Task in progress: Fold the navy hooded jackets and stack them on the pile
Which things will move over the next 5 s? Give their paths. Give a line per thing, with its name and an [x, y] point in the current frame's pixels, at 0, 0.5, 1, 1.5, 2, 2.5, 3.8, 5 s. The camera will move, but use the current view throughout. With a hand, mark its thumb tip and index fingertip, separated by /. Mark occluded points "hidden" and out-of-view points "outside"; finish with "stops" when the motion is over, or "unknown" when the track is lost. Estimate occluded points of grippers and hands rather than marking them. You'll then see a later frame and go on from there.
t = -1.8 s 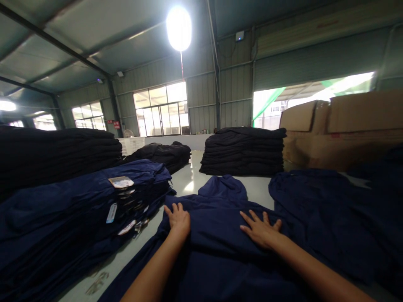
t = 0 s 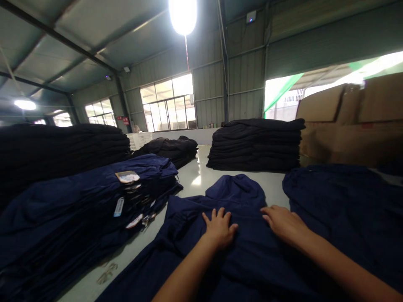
navy hooded jacket: [242, 252] [228, 252] [225, 251] [225, 249] [225, 251] [226, 251] [231, 239] [224, 246]
left hand: [236, 224]/[230, 213] [212, 237]/[206, 215] [208, 214]/[203, 205] [204, 212]/[200, 198] [207, 216]/[198, 196] [215, 234]/[202, 207] [212, 211]/[209, 201] [211, 215]/[226, 200]
right hand: [266, 216]/[261, 213] [247, 235]/[248, 220] [249, 233]/[250, 218] [255, 231]/[254, 217] [254, 241]/[254, 221] [248, 243]/[247, 224] [251, 190]/[245, 188] [251, 241]/[238, 244]

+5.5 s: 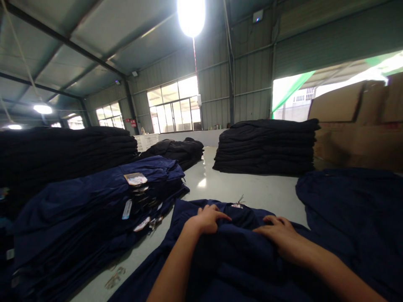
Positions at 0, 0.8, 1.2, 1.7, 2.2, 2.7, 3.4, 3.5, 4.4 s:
left hand: [216, 228]/[229, 223] [205, 207]/[209, 204] [200, 204]/[202, 207] [201, 203]/[202, 205] [220, 209]/[223, 209] [232, 222]/[220, 204] [203, 205]/[211, 204] [203, 206]/[208, 203] [234, 220]/[232, 209]
right hand: [278, 244]/[249, 233] [272, 214]/[270, 218] [283, 218]/[275, 213] [274, 208]/[275, 212] [278, 205]/[277, 206] [263, 236]/[258, 217] [267, 232]/[256, 215] [268, 233]/[258, 216] [257, 230]/[250, 213]

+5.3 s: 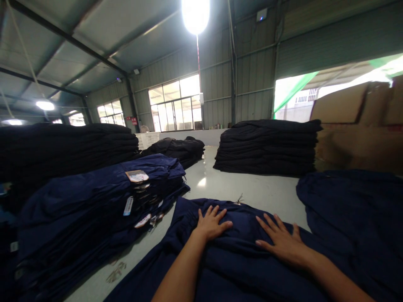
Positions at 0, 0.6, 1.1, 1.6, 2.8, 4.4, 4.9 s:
navy hooded jacket: [238, 256] [231, 270] [237, 292] outside [238, 282] [241, 237] [240, 233]

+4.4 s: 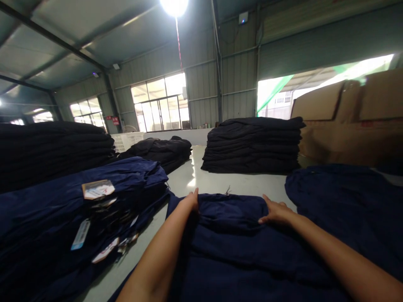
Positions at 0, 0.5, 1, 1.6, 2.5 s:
navy hooded jacket: [233, 252] [232, 250] [237, 255] outside outside
left hand: [198, 214]/[198, 190] [195, 199]/[195, 193] [183, 196]/[185, 183] [157, 289]/[170, 282] outside/[192, 288]
right hand: [262, 220]/[262, 196] [264, 201]/[261, 199] [280, 195]/[280, 190] outside outside

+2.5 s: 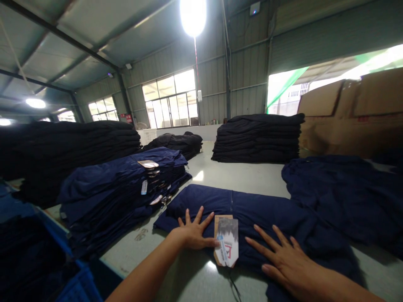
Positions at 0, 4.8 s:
navy hooded jacket: [242, 225] [138, 135]
left hand: [220, 247]/[212, 214] [120, 132]/[107, 115]
right hand: [263, 264]/[247, 239] [147, 125]/[147, 122]

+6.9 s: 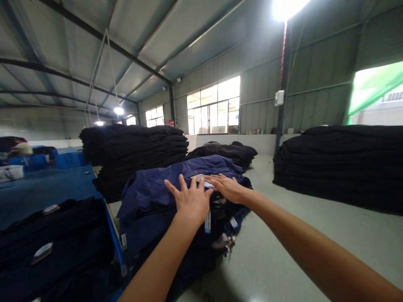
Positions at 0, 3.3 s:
navy hooded jacket: [179, 179] [230, 183]

